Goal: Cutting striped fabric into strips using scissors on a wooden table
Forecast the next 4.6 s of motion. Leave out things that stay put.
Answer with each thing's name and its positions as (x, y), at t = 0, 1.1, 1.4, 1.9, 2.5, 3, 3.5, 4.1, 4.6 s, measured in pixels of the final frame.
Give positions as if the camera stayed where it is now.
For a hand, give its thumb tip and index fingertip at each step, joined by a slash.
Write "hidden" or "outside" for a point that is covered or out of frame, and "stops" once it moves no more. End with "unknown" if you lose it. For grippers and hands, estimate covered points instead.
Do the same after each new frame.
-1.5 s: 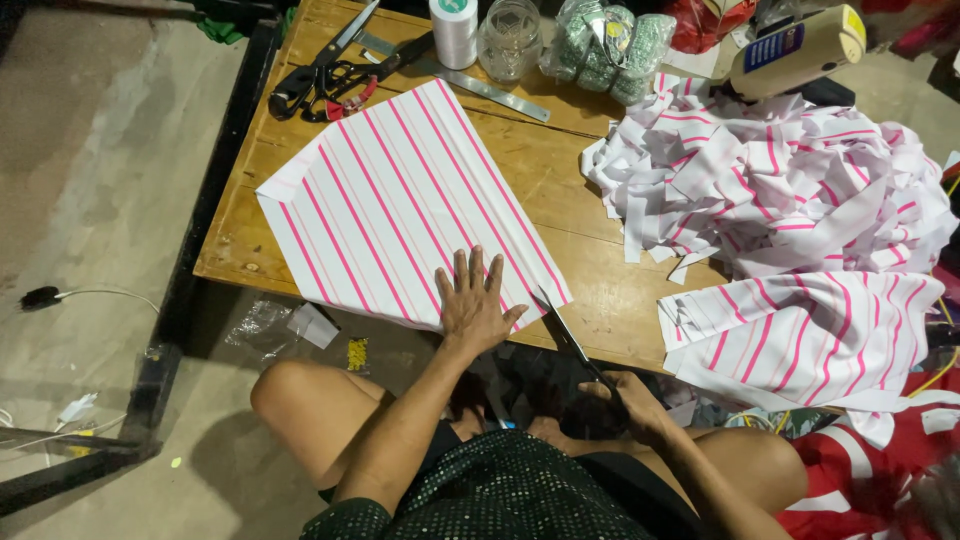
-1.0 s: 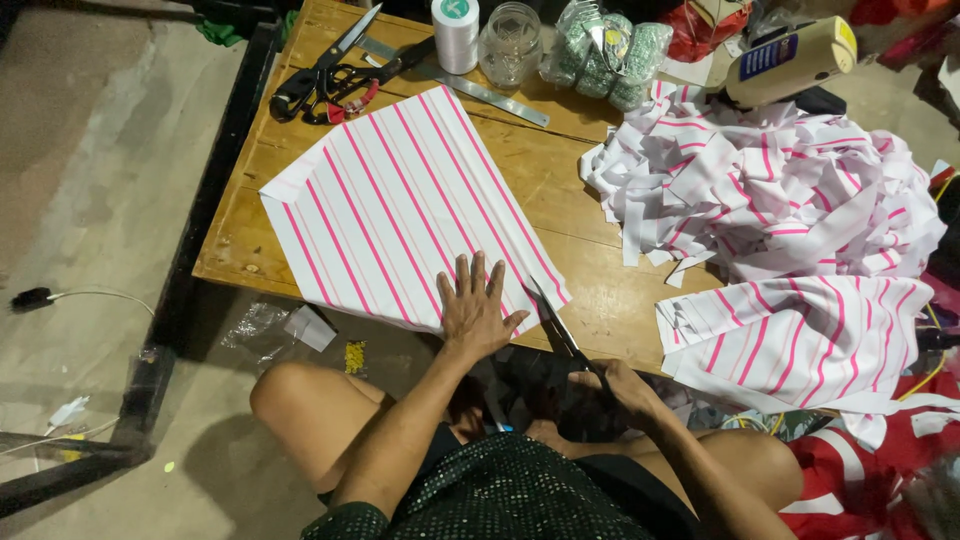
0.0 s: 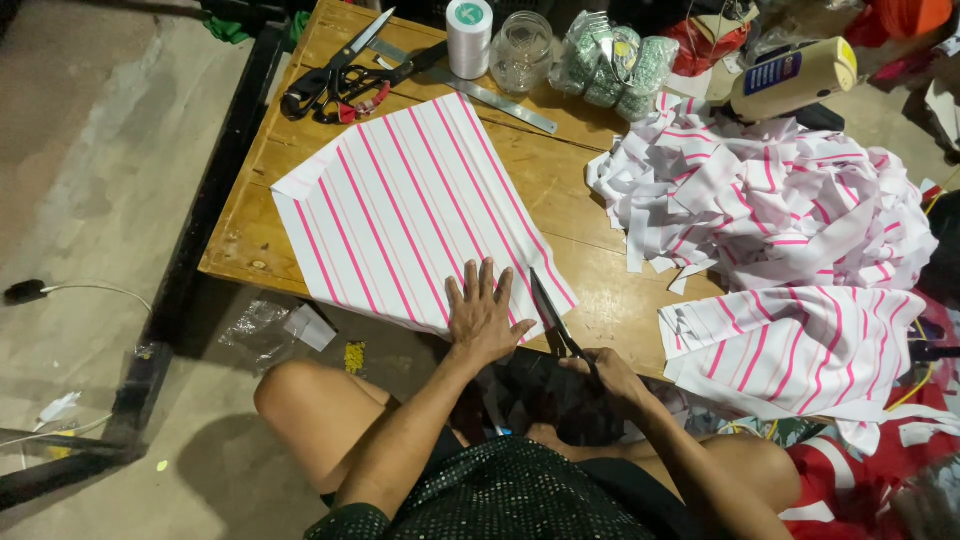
black-handled tailor's scissors: (564, 333) (554, 316) (553, 316) (547, 306) (540, 294) (535, 278) (525, 261) (514, 244) (510, 234)
left hand: (536, 322)/(509, 270) (536, 325)/(514, 272) (535, 325)/(513, 271) (535, 326)/(512, 272) (526, 329)/(512, 274) (521, 333)/(513, 275) (523, 334)/(512, 276) (527, 332)/(508, 295) (527, 330)/(508, 296)
right hand: (558, 364)/(573, 375) (549, 345)/(559, 359) (546, 348)/(557, 363) (536, 332)/(545, 348) (536, 322)/(544, 336) (536, 302)/(547, 316) (523, 286)/(536, 298) (507, 264)/(526, 280) (503, 254)/(516, 268)

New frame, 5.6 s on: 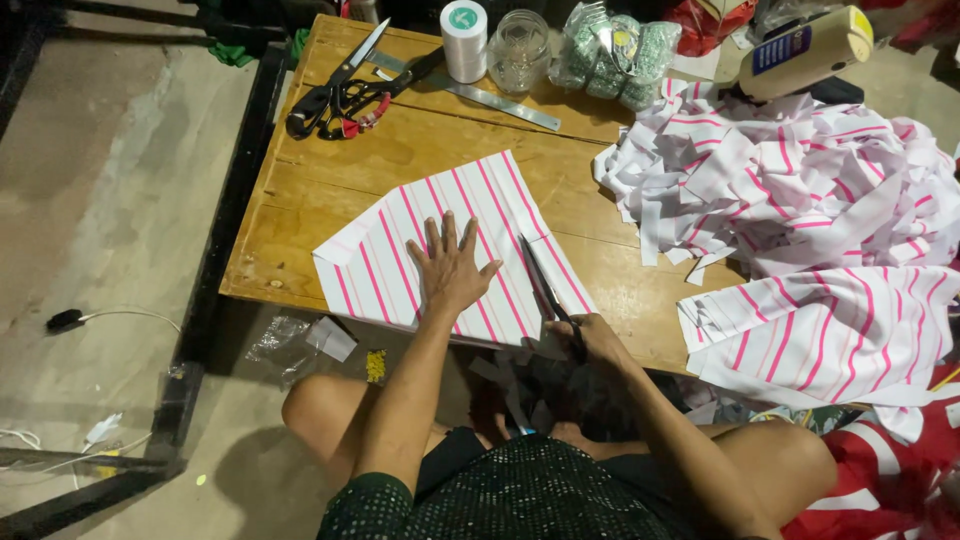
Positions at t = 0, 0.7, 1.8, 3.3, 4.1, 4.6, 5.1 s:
black-handled tailor's scissors: (552, 297) (546, 286) (537, 262) (523, 232) (516, 215) (516, 215) (509, 272)
pink-striped white fabric panel: (447, 258) (446, 260) (443, 263) (442, 264) (443, 267) (443, 267) (424, 248)
left hand: (499, 265)/(473, 220) (499, 266)/(472, 221) (498, 268)/(471, 222) (495, 266)/(471, 222) (496, 266)/(472, 221) (497, 266)/(473, 220) (466, 224)/(449, 197)
right hand: (545, 325)/(561, 341) (539, 311)/(553, 326) (530, 282)/(546, 298) (514, 248)/(528, 264) (509, 229)/(525, 246) (509, 229)/(525, 247) (520, 308)/(531, 296)

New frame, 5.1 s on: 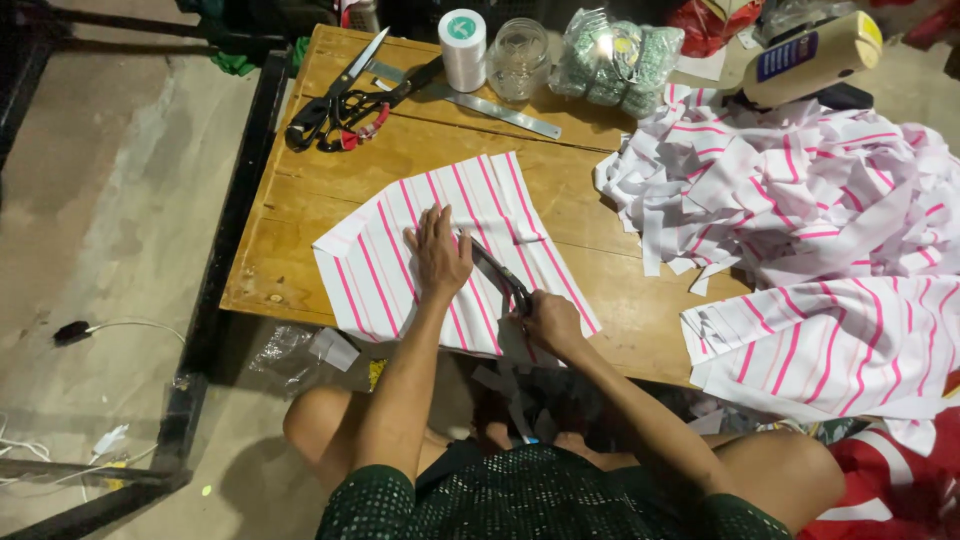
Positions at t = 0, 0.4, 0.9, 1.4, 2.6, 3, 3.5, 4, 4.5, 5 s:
black-handled tailor's scissors: (510, 282) (507, 288) (476, 260) (484, 259) (508, 218) (530, 278) (600, 366) (605, 394) (603, 378) (597, 371)
pink-striped white fabric panel: (425, 258) (417, 248) (417, 248) (417, 248) (438, 239) stops
narrow pink-striped fabric strip: (545, 245) (548, 249) (580, 243) (769, 162) stops
left hand: (466, 235)/(449, 208) (534, 245)/(509, 210) (596, 215)/(591, 215) (752, 189)/(768, 163) (437, 210)/(412, 173) (433, 195)/(407, 163) (547, 307)/(518, 266) (548, 327)/(520, 278) stops
right hand: (522, 319)/(533, 307) (526, 308)/(528, 305) (500, 293)/(499, 285) (522, 281)/(532, 279) (535, 256)/(536, 251) (531, 314)/(543, 312) (601, 411)/(615, 420) (619, 442)/(640, 448) (615, 425)/(632, 439) (598, 407)/(618, 420)

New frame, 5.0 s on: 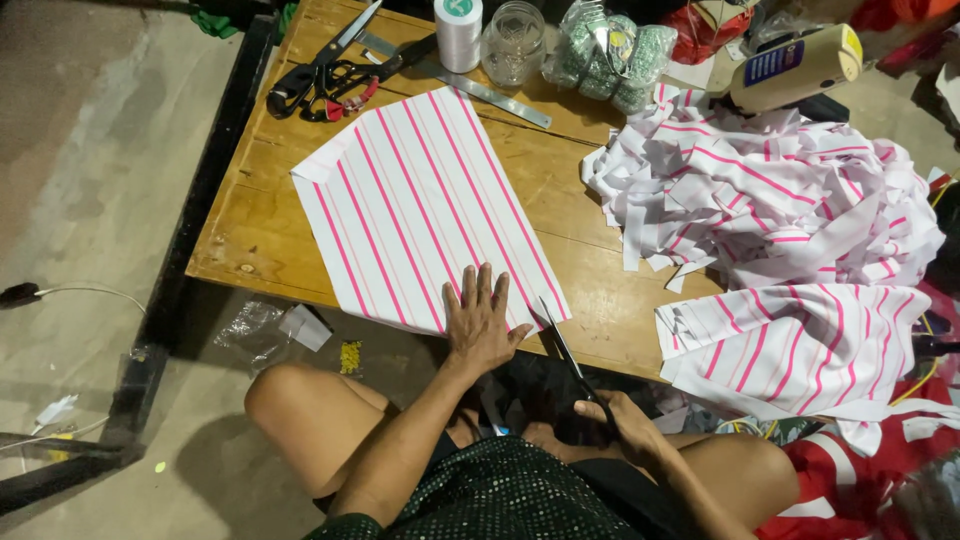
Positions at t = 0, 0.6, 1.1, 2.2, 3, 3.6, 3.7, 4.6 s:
black-handled tailor's scissors: (574, 368) (575, 370) (563, 347) (554, 331) (546, 315) (545, 309) (540, 300) (531, 277)
left hand: (531, 323)/(505, 271) (532, 326)/(505, 272) (536, 333)/(507, 278) (537, 335)/(507, 277) (537, 334)/(508, 277) (536, 336)/(507, 280) (521, 342)/(509, 280) (521, 347)/(509, 280)
right hand: (573, 403)/(592, 417) (577, 405)/(593, 426) (558, 385)/(576, 400) (550, 366)/(560, 377) (538, 346)/(548, 361) (532, 331)/(552, 348) (529, 319)/(542, 338) (528, 303)/(542, 316)

